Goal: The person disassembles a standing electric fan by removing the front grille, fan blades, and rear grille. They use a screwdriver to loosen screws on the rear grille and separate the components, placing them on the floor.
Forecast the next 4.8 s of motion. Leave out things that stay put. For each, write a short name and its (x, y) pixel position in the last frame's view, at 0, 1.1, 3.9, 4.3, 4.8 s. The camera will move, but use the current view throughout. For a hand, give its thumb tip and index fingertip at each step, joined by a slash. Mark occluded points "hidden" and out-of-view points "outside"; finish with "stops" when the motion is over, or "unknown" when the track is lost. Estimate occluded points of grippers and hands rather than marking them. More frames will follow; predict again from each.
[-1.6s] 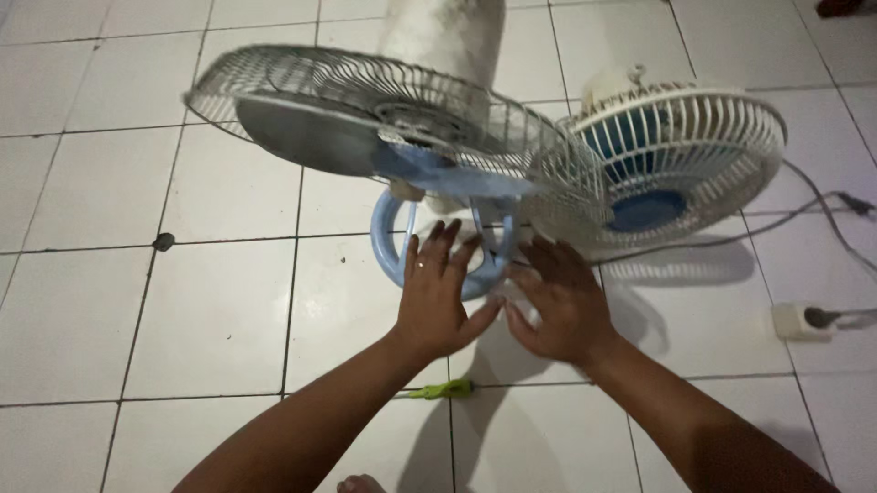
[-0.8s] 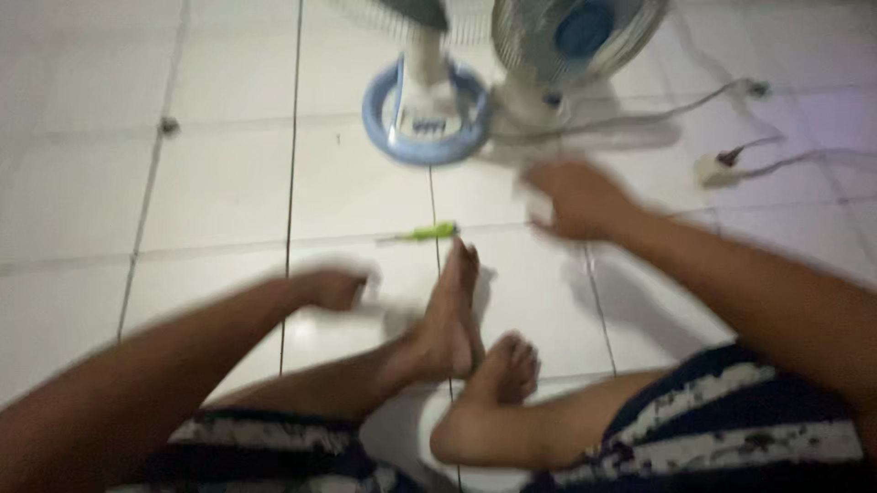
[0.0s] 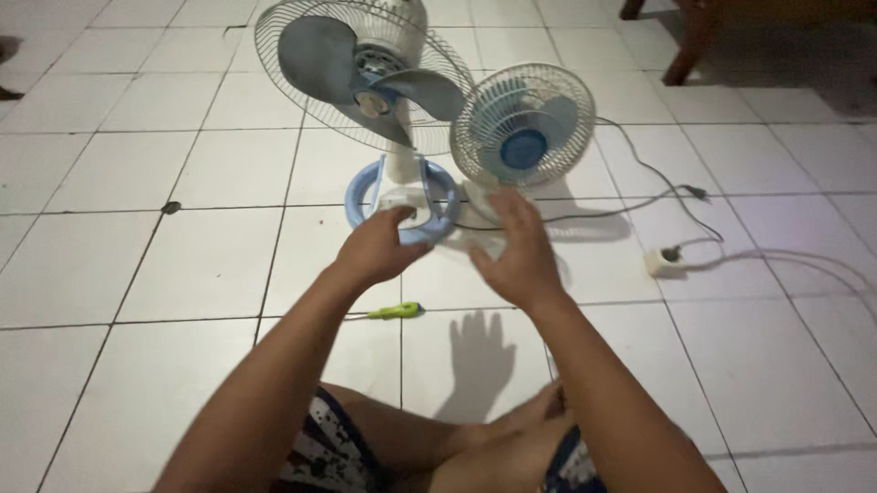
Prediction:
white fan with blue ring base: (397, 130) (403, 131) (451, 130) stops
black smartphone: hidden hidden hidden (712, 340) (655, 323)
left hand: (429, 247)/(411, 209) (398, 233)/(371, 176) (708, 288)/(674, 242) (493, 262)/(471, 231) (458, 245)/(444, 218)
right hand: (473, 246)/(492, 196) (432, 222)/(431, 181) outside (686, 366)/(752, 370) (601, 262)/(629, 249)

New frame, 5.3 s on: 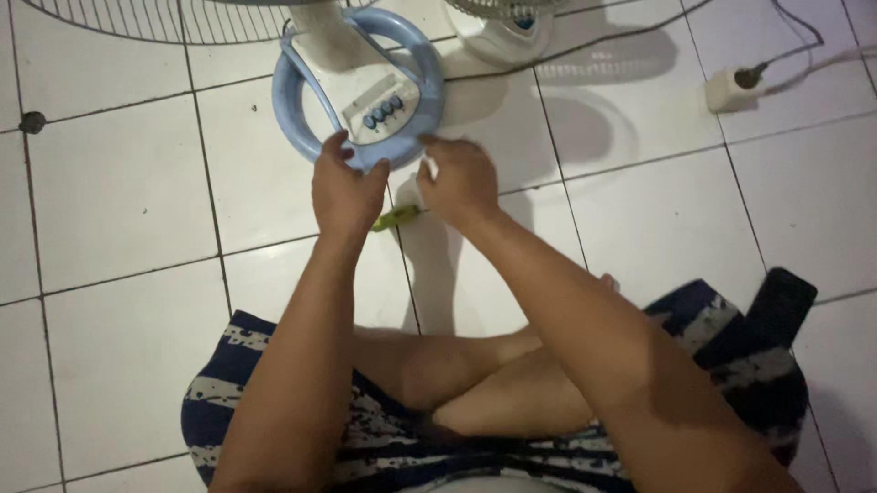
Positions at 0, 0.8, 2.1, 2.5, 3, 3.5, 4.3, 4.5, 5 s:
white fan with blue ring base: (336, 48) (313, 11) outside stops
left hand: (386, 167)/(340, 135) (369, 167)/(333, 130) (314, 25)/(267, 17) outside outside outside outside outside outside
right hand: (423, 172)/(423, 136) (393, 157)/(396, 65) outside/(345, 12) outside outside outside outside outside outside

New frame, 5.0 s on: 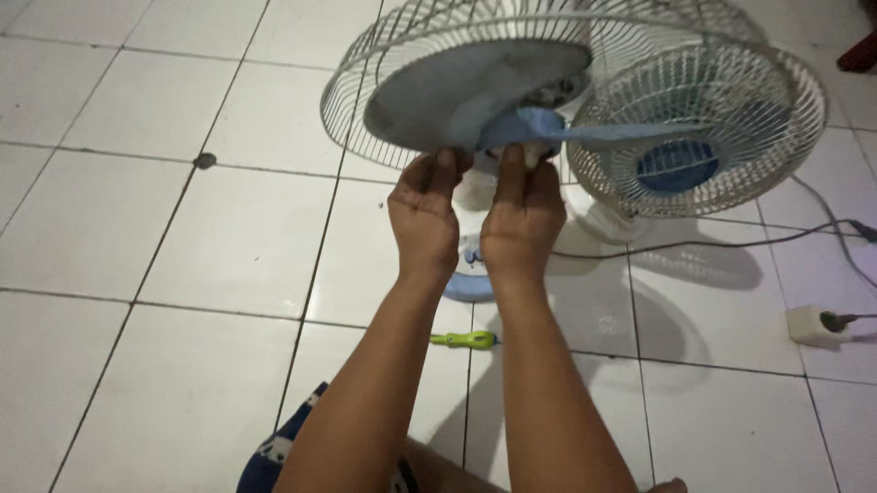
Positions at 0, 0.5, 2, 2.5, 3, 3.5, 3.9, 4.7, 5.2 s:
right hand: (516, 149)/(506, 169) (541, 152)/(535, 159) (501, 174)/(549, 160) (525, 165)/(520, 161) (554, 167)/(513, 164) (531, 172)/(535, 165) (516, 176)/(536, 167) (549, 166)/(508, 175) (492, 170)/(542, 158)

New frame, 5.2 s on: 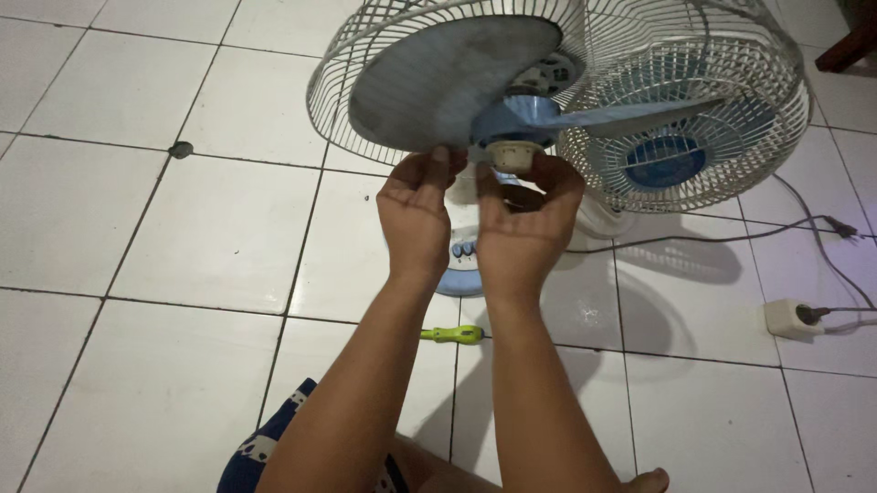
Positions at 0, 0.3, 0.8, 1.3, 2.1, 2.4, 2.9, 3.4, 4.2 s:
white blade cap nut: (514, 156) (514, 159) (518, 157) (518, 160) (519, 160) (518, 157) (516, 158) (520, 154) (524, 177)
right hand: (483, 167)/(534, 156) (497, 171)/(539, 161) (552, 156)/(494, 170) (534, 165)/(502, 166) (543, 172)/(488, 178) (509, 164)/(523, 163) (497, 164)/(524, 157) (517, 159)/(529, 149) (507, 163)/(517, 156)

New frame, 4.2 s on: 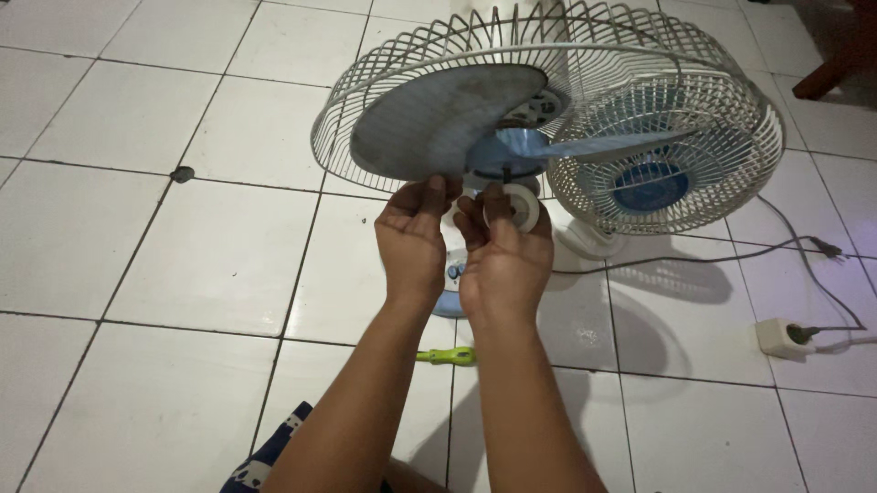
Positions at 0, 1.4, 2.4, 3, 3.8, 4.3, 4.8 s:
blue-grey fan blade: (507, 151) (504, 168) (521, 183) (517, 192) (501, 320) (455, 370) (454, 368)
white blade cap nut: (513, 208) hidden hidden hidden (533, 344) stops
left hand: (438, 184)/(450, 184) (423, 202)/(420, 189) (593, 92)/(591, 102) (573, 94)/(563, 105) (606, 218)/(630, 179) (434, 362)/(380, 309) (438, 393)/(422, 330)
right hand: (496, 196)/(505, 189) (530, 196)/(542, 192) (489, 167)/(495, 146) (506, 171)/(488, 148) (476, 311)/(512, 276) (453, 372)/(472, 309) (448, 399)/(447, 333)

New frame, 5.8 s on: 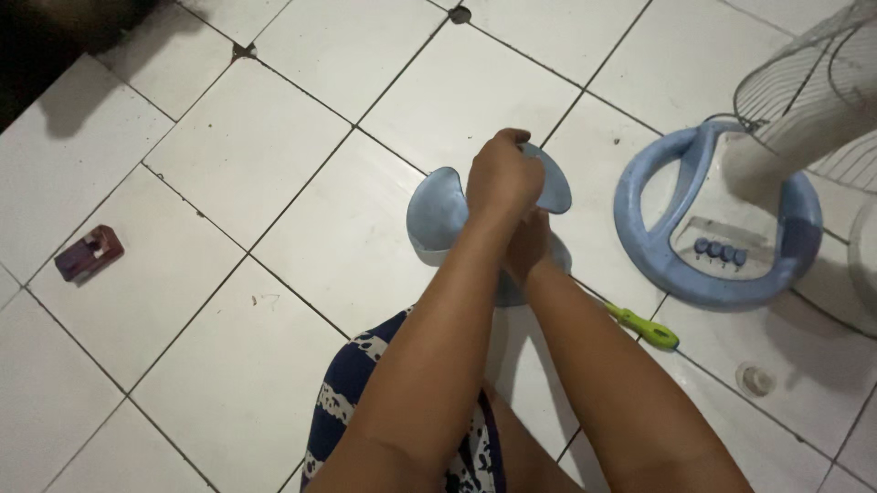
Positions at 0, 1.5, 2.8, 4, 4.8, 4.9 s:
blue-grey fan blade: (491, 219) outside stops
right hand: (484, 223)/(496, 198) outside outside outside outside outside

